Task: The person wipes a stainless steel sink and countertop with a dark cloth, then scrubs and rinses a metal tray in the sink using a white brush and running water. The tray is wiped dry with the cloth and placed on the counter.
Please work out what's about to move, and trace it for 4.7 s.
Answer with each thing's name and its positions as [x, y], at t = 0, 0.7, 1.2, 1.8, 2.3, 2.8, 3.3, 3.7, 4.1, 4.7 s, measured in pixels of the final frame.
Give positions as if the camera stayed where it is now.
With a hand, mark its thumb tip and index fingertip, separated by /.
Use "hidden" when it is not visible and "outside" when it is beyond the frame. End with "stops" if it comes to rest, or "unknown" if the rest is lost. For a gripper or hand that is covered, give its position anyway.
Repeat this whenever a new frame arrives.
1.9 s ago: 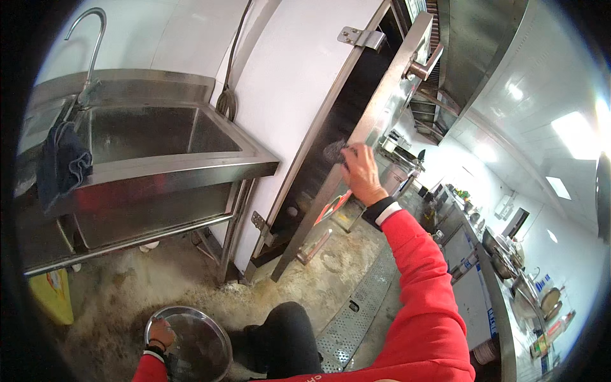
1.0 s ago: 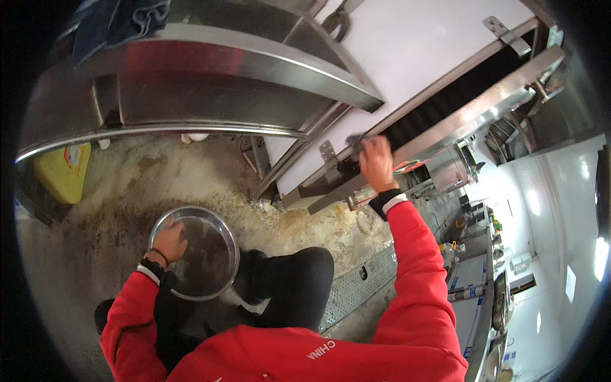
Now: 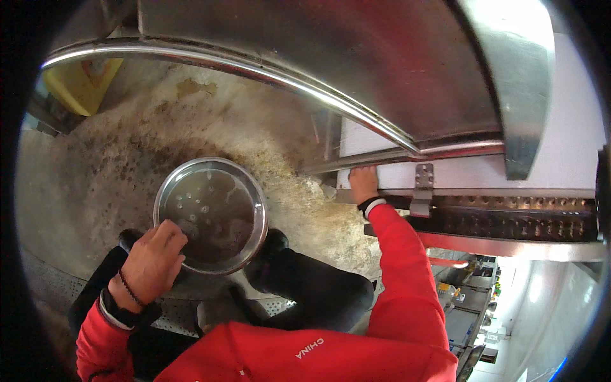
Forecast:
steel wool scrubber: [376, 170] [350, 179] [381, 162] [108, 54] [430, 102] outside outside [299, 85] [341, 103] [430, 128]
left hand: [178, 260]/[182, 244] [182, 262]/[186, 251] [195, 258]/[195, 250] [187, 236]/[186, 226] [189, 239]/[188, 229] [193, 235]/[191, 226] [190, 236]/[190, 226] [185, 237]/[183, 230] [189, 239]/[184, 233] [174, 238]/[177, 228]
right hand: [354, 176]/[358, 169] [352, 181]/[354, 179] [382, 165]/[392, 154] [184, 50]/[176, 31] [442, 93]/[460, 96] [304, 21]/outside outside [321, 97]/[313, 81] [343, 114]/[345, 103] [418, 123]/[436, 123]

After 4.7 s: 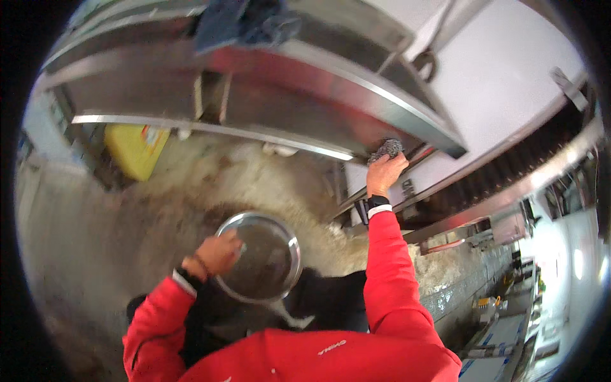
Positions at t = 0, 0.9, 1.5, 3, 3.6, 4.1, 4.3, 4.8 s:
steel wool scrubber: [388, 151] [273, 257] [259, 264] stops
dark blue cloth: [246, 23] [246, 23] [246, 23] [226, 218] [248, 126] [383, 175] [328, 156] [185, 179]
left hand: [235, 255]/[237, 248] [231, 276]/[227, 277] [227, 254]/[225, 236] [239, 199]/[244, 186] [178, 179]/[180, 166] [188, 192]/[187, 182] [185, 190]/[187, 180] [170, 173]/[188, 166]
right hand: [385, 152]/[398, 148] [264, 261]/[272, 241] [247, 192]/[251, 187] [227, 223]/[236, 184] [270, 121]/[262, 113] [389, 174]/[392, 164] [329, 166]/[332, 155] [191, 179]/[189, 159]

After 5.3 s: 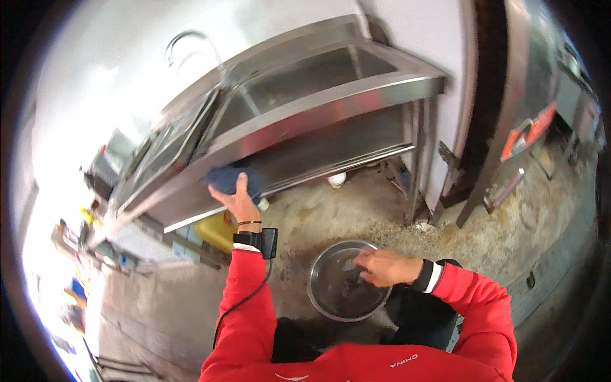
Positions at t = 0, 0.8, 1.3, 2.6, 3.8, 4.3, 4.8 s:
dark blue cloth: [234, 181] [349, 128] [335, 160] [187, 201] [167, 216] [223, 177] [177, 200]
left hand: [240, 176]/[214, 179] [376, 129]/[375, 105] [329, 177]/[351, 169] [193, 195]/[180, 204] [161, 212]/[157, 216] [219, 181]/[202, 171] [169, 197]/[154, 199]
right hand: [363, 278]/[358, 266] [366, 296]/[361, 288] [373, 290]/[371, 285] [329, 97]/[328, 87] stops

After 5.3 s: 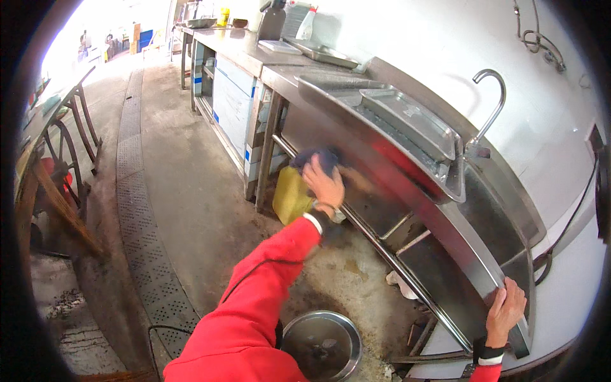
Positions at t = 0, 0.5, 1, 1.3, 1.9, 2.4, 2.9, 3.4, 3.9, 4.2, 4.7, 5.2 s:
dark blue cloth: [316, 162] [396, 224] [299, 146] [311, 171] [352, 216] [335, 161] [411, 243] [354, 321] [445, 324] [471, 249] [525, 339] [480, 248]
left hand: [335, 170]/[314, 155] [400, 245]/[414, 228] [307, 143]/[290, 133] [320, 174]/[305, 162] [353, 199]/[346, 192] [356, 161]/[329, 145] [415, 259]/[434, 244] [362, 316]/[373, 309] [355, 271]/[372, 273] [330, 254]/[336, 258] [339, 265]/[340, 266] [341, 262]/[343, 264]
right hand: [503, 290]/[509, 280] [501, 289]/[507, 280] [504, 293]/[510, 280] [500, 289]/[507, 278] [493, 283]/[504, 276] [491, 284]/[505, 279] [490, 279]/[499, 284] [478, 304]/[498, 286] [424, 329]/[463, 316] [437, 248]/[460, 233] [512, 340]/[535, 331] [464, 248]/[481, 228]

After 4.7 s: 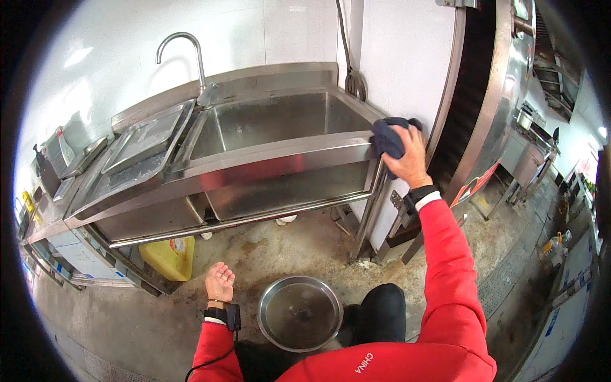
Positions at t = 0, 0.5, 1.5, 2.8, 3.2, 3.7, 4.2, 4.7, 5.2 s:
dark blue cloth: [393, 138] [239, 155] [198, 164] [212, 222] [370, 189] [239, 203] [364, 202] [358, 178] [346, 259]
left hand: [216, 265]/[220, 264] [220, 260]/[224, 259] [219, 264]/[221, 262] [203, 268]/[201, 266] [209, 268]/[210, 267] [208, 267]/[210, 264] [211, 266]/[213, 264] [209, 266]/[209, 264] [214, 265]/[215, 263]
right hand: [384, 152]/[392, 126] [222, 174]/[225, 145] [197, 184]/[192, 153] [243, 227]/[230, 223] [375, 192]/[382, 177] [240, 223]/[231, 212] [365, 202]/[368, 189] [365, 180]/[378, 168] [345, 234]/[349, 240]

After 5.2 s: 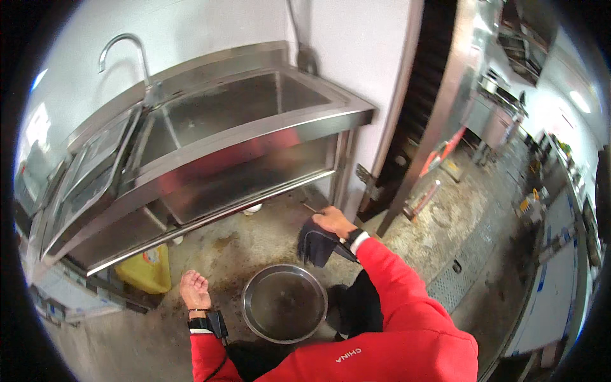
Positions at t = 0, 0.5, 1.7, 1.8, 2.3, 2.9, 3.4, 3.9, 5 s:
dark blue cloth: [320, 242] [260, 176] [364, 119] [356, 119] [170, 202] [113, 246] [141, 243] [220, 217] [358, 119]
left hand: [188, 271]/[190, 269] [175, 282]/[175, 281] [186, 281]/[189, 277] [191, 275]/[193, 271] [180, 273]/[181, 271] [162, 278]/[163, 277] [152, 290]/[152, 287] [162, 290]/[164, 287] [184, 181]/[171, 167]
right hand: [315, 216]/[320, 221] [245, 185]/[248, 165] [357, 120]/[361, 103] [358, 113]/[363, 99] [169, 210]/[176, 213] [114, 237]/[104, 240] [151, 251]/[144, 252] [235, 221]/[230, 218] [365, 113]/[361, 99]

